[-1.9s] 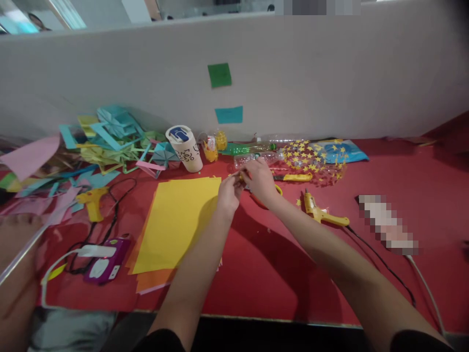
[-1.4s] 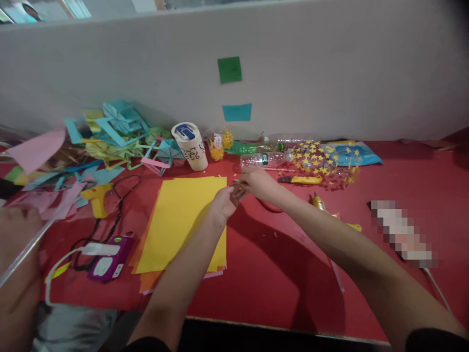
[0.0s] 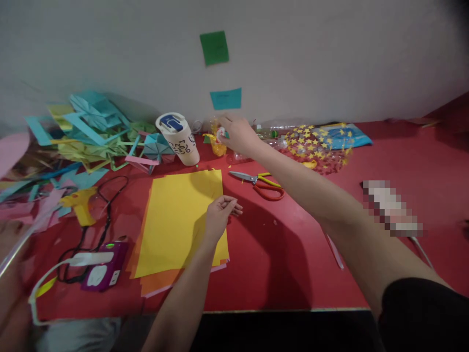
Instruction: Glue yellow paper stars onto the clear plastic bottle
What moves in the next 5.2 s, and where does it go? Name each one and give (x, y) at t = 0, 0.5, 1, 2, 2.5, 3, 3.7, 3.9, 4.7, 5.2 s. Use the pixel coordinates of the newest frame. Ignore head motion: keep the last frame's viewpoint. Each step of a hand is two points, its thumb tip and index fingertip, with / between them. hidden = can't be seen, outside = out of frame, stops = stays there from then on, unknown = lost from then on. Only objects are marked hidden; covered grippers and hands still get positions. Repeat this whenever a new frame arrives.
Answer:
stack of colored paper sheets: (180, 223) (180, 223) (180, 223) (180, 223) (185, 224) (211, 231) (263, 163) (258, 183) (253, 260) (250, 314)
small yellow paper sheet: hidden hidden hidden hidden hidden hidden (280, 351) (280, 351) outside outside
yellow hot glue gun: (323, 198) (323, 200) (332, 201) (345, 199) stops
left hand: (236, 200)/(235, 203) (249, 233)/(247, 237) (240, 235)/(234, 226) unknown
right hand: (222, 135)/(217, 130) (319, 202)/(317, 203) (351, 205)/(339, 202) (252, 203)/(248, 196) (215, 208)/(215, 213) (241, 223)/(232, 214) (301, 203)/(295, 184) (295, 189)/(296, 171) (280, 310)/(281, 314) outside

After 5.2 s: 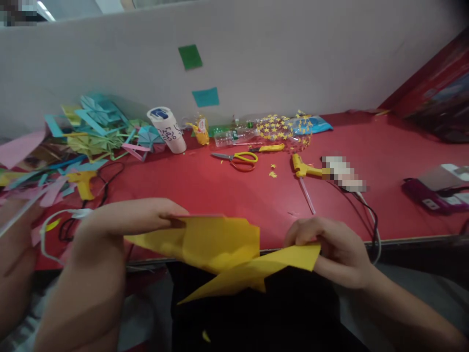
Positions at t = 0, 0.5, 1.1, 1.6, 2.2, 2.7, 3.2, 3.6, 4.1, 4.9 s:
stack of colored paper sheets: (209, 240) (216, 223) (222, 208) (204, 108) (223, 142) (223, 141) (227, 179) (230, 217) (237, 221) (234, 226)
small yellow paper sheet: (253, 272) (248, 242) (222, 190) (207, 150) (218, 170) (217, 169) (200, 206) (220, 202) (234, 200) (240, 205)
right hand: (293, 250)/(299, 252) (280, 208)/(282, 211) (230, 175)/(227, 171) (246, 162)/(242, 154) (246, 164)/(247, 155) (250, 159)/(250, 153) (265, 153)/(262, 148) (263, 189)/(264, 185) (275, 206)/(279, 185) (288, 179)/(280, 181)

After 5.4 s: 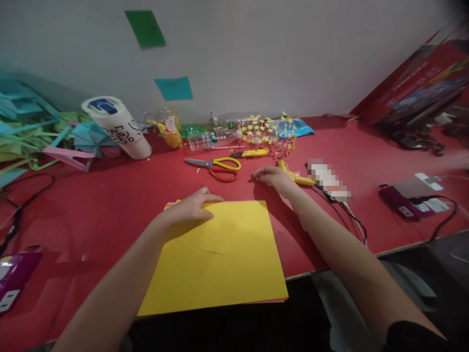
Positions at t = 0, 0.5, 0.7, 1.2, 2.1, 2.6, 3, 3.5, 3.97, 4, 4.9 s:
stack of colored paper sheets: (216, 252) (234, 237) stops
small yellow paper sheet: (224, 229) (236, 210) (230, 211) (230, 211) (230, 211) (230, 211) (230, 211) (239, 210) (247, 208) (249, 209) (243, 206)
pink pencil: (227, 148) (227, 148) (227, 148) (231, 146) (242, 156) (212, 171) (258, 190) (240, 212) (266, 213) (266, 216) (237, 202)
left hand: (213, 214)/(221, 202) (221, 198)/(221, 186) (208, 206)/(210, 197) (198, 207)/(203, 205) (201, 210)/(206, 205) (202, 217)/(208, 204) (216, 220)/(214, 195) (198, 233)/(199, 197) (194, 226)/(195, 195) (195, 224)/(195, 195) (215, 208)/(218, 199)
right hand: (258, 178)/(255, 177) (251, 188)/(247, 190) (238, 171)/(234, 174) (220, 149)/(219, 151) (232, 154)/(232, 158) (204, 168)/(197, 167) (241, 185)/(239, 184) (239, 225)/(230, 214) (262, 213)/(264, 221) (262, 216)/(265, 224) (232, 202)/(226, 197)

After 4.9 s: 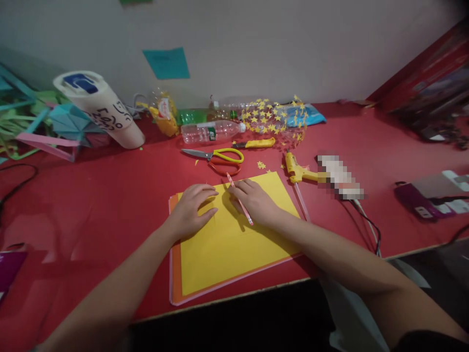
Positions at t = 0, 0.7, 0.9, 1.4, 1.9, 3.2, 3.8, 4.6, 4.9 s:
small yellow paper sheet: (245, 203) (248, 213) stops
pink pencil: (240, 198) (267, 192) (267, 194) (259, 182) (264, 185) (263, 187) (263, 195) stops
left hand: (215, 205)/(218, 195) (223, 214)/(222, 196) (225, 216)/(222, 196) (212, 199)/(208, 208) (216, 207)/(220, 205) (224, 207)/(222, 198) (226, 210)/(224, 199) (223, 208)/(223, 202) (223, 208)/(223, 202)
right hand: (234, 198)/(227, 192) (246, 183)/(241, 185) (242, 188)/(246, 187) (230, 182)/(234, 183) (240, 183)/(239, 179) (236, 198)/(237, 198) (235, 201)/(237, 201) stops

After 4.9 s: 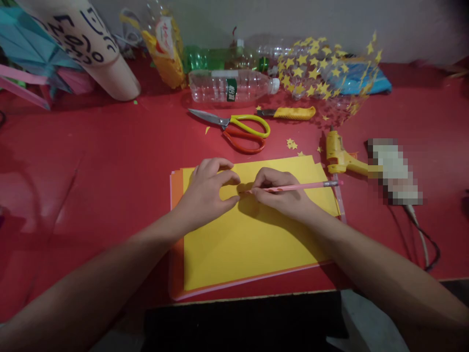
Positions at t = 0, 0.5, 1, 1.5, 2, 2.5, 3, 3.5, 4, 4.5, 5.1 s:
pink pencil: (295, 187) (295, 186) (295, 187) (302, 188) (303, 188) (294, 192) (290, 194) (299, 193) (300, 194) (298, 203) (313, 176)
right hand: (253, 191)/(260, 193) (253, 184)/(259, 188) (254, 186)/(262, 189) (259, 189)/(266, 191) (259, 190)/(267, 192) (250, 190)/(258, 192) (247, 190)/(256, 193) (257, 188)/(264, 192) (259, 188)/(265, 192) (254, 195)/(260, 198) (265, 170)/(270, 182)

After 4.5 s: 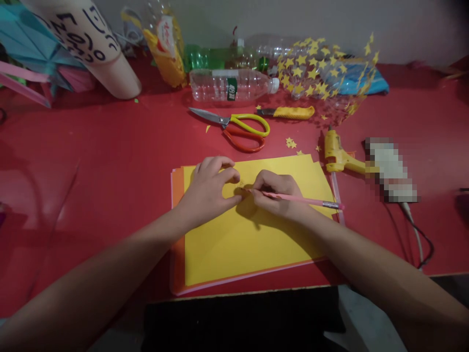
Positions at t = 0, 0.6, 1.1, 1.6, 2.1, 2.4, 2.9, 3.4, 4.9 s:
pink pencil: (297, 199) (312, 174) (303, 190) (294, 192) (294, 193) (297, 191) (296, 191) (302, 192) (293, 197)
right hand: (254, 192)/(259, 196) (264, 168)/(269, 180) (256, 190)/(259, 187) (253, 193)/(260, 196) (252, 193)/(258, 196) (253, 188)/(261, 193) (252, 187)/(260, 190) (258, 192)/(266, 194) (248, 193)/(255, 196)

